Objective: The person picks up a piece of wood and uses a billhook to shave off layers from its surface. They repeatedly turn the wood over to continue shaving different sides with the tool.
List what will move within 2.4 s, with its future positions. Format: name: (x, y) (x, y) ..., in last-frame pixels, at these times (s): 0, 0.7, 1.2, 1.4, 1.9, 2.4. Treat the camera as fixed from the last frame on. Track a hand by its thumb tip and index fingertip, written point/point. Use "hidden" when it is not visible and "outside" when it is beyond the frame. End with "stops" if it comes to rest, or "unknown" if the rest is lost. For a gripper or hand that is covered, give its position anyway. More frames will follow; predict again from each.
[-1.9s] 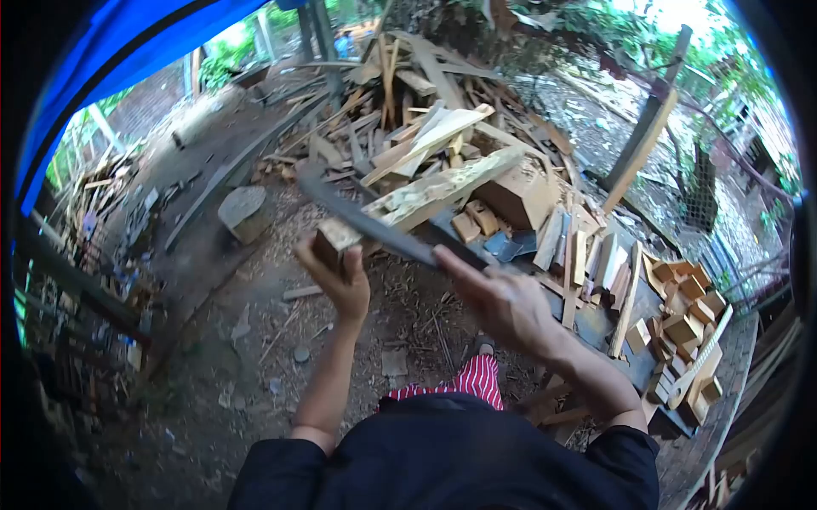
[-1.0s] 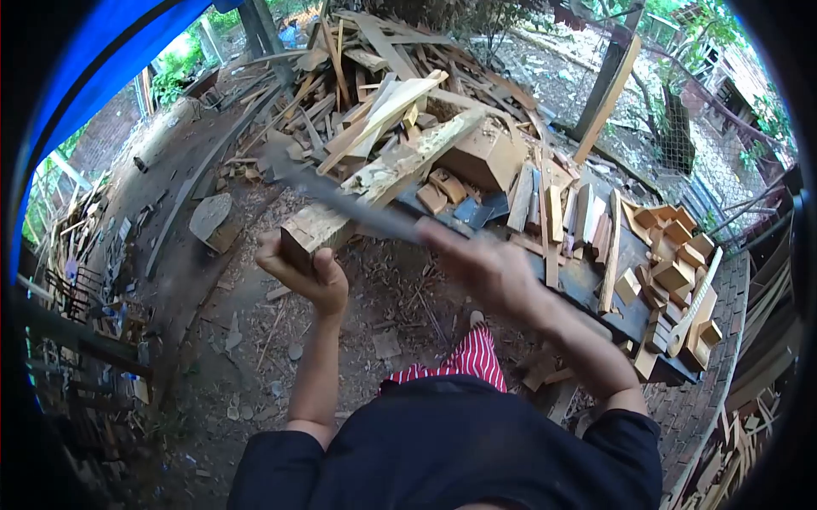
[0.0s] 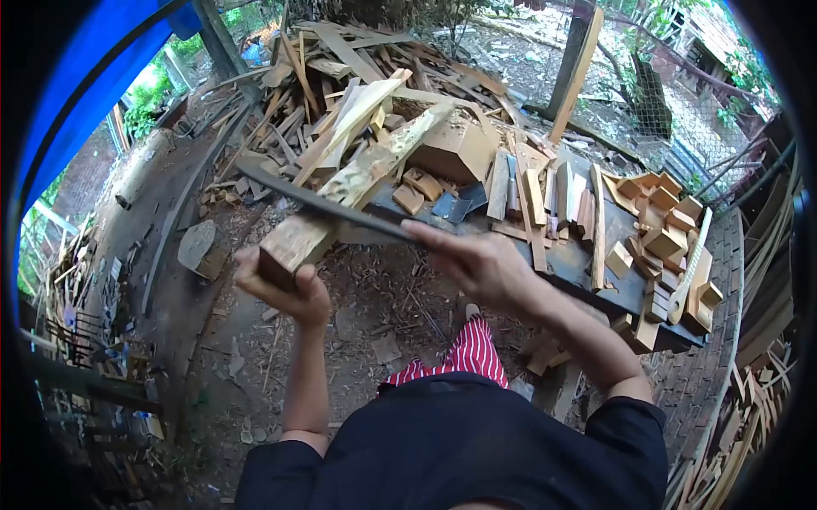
long rough-hewn piece of wood: (359, 177) (353, 179) (334, 192) (335, 167) (301, 107) (335, 8)
billhook with curved dark blade: (338, 210) (345, 197) (401, 166) (319, 185) (345, 111) (413, 11)
left hand: (312, 272)/(261, 252) (294, 263)/(257, 251) (289, 288)/(239, 262) (242, 263)/(201, 238) (104, 147)/(135, 97) unknown
right hand: (434, 263)/(411, 224) (427, 232)/(407, 205) (456, 211)/(444, 184) (415, 237)/(387, 201) (411, 167)/(398, 133) (449, 61)/(440, 33)

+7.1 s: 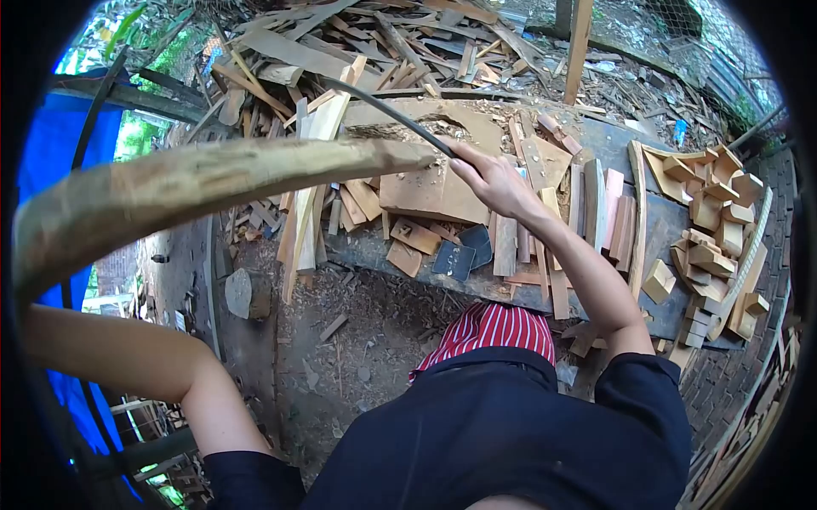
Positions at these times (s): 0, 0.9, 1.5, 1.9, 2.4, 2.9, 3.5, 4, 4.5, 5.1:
long rough-hewn piece of wood: (211, 175) (183, 227) (132, 185) (121, 163) (131, 154) (153, 153) (139, 168) (119, 176) (185, 165) (182, 180)
billhook with curved dark blade: (402, 120) (293, 182) (145, 159) (278, 139) (342, 140) (369, 142) (339, 138) (413, 151) (369, 142) (375, 151)
right hand: (457, 166)/(450, 148) (393, 223)/(375, 188) (301, 231)/(257, 160) (373, 197)/(351, 147) (408, 192)/(395, 165) (422, 186)/(414, 163) (402, 175)/(390, 152) (456, 185)/(451, 168) (424, 186)/(412, 163) (418, 181)/(406, 156)

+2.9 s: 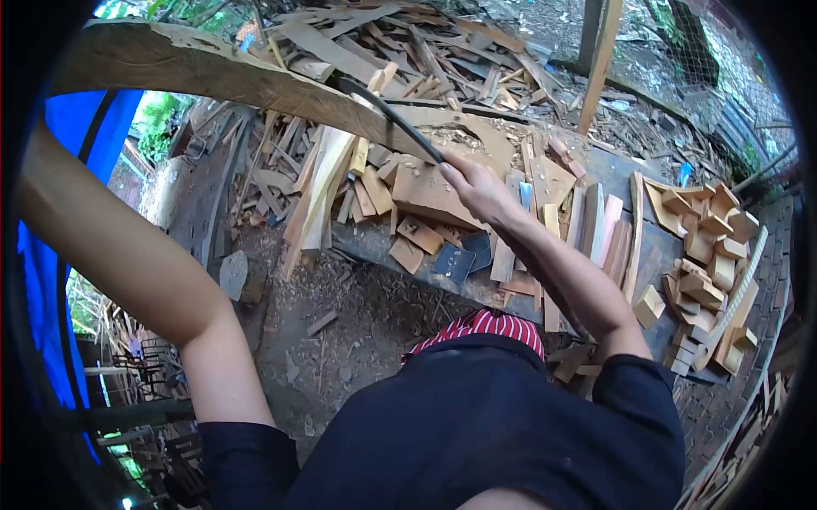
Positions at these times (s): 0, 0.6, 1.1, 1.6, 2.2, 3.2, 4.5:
long rough-hewn piece of wood: (230, 74) (213, 83) (190, 85) (245, 100) (239, 112) (240, 121) (265, 110)
billhook with curved dark blade: (402, 124) (379, 114) (435, 145) (400, 128) (404, 136) (404, 134) (435, 142)
right hand: (443, 166)/(438, 150) (428, 153)/(419, 135) (469, 180)/(466, 166) (443, 172)/(434, 152) (438, 167)/(430, 145) (441, 162)/(431, 142) (458, 177)/(453, 163)

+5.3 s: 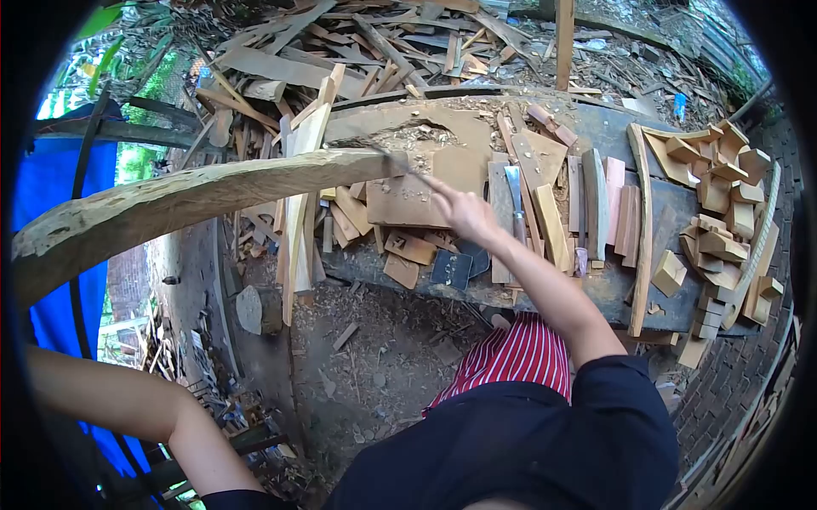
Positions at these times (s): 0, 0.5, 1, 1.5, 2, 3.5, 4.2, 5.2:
long rough-hewn piece of wood: (198, 195) (185, 268) (197, 277) (195, 300) (230, 341) (166, 437) (231, 408) (190, 394)
billhook with curved dark blade: (406, 167) (419, 170) (251, 195) (403, 182) (396, 164) (275, 416) (420, 165) (313, 241)
right hand: (438, 196)/(431, 177) (452, 205)/(447, 187) (345, 228)/(312, 195) (439, 208)/(434, 191) (439, 190)/(428, 171) (191, 466)/(191, 430) (434, 219)/(433, 200) (346, 275)/(319, 247)

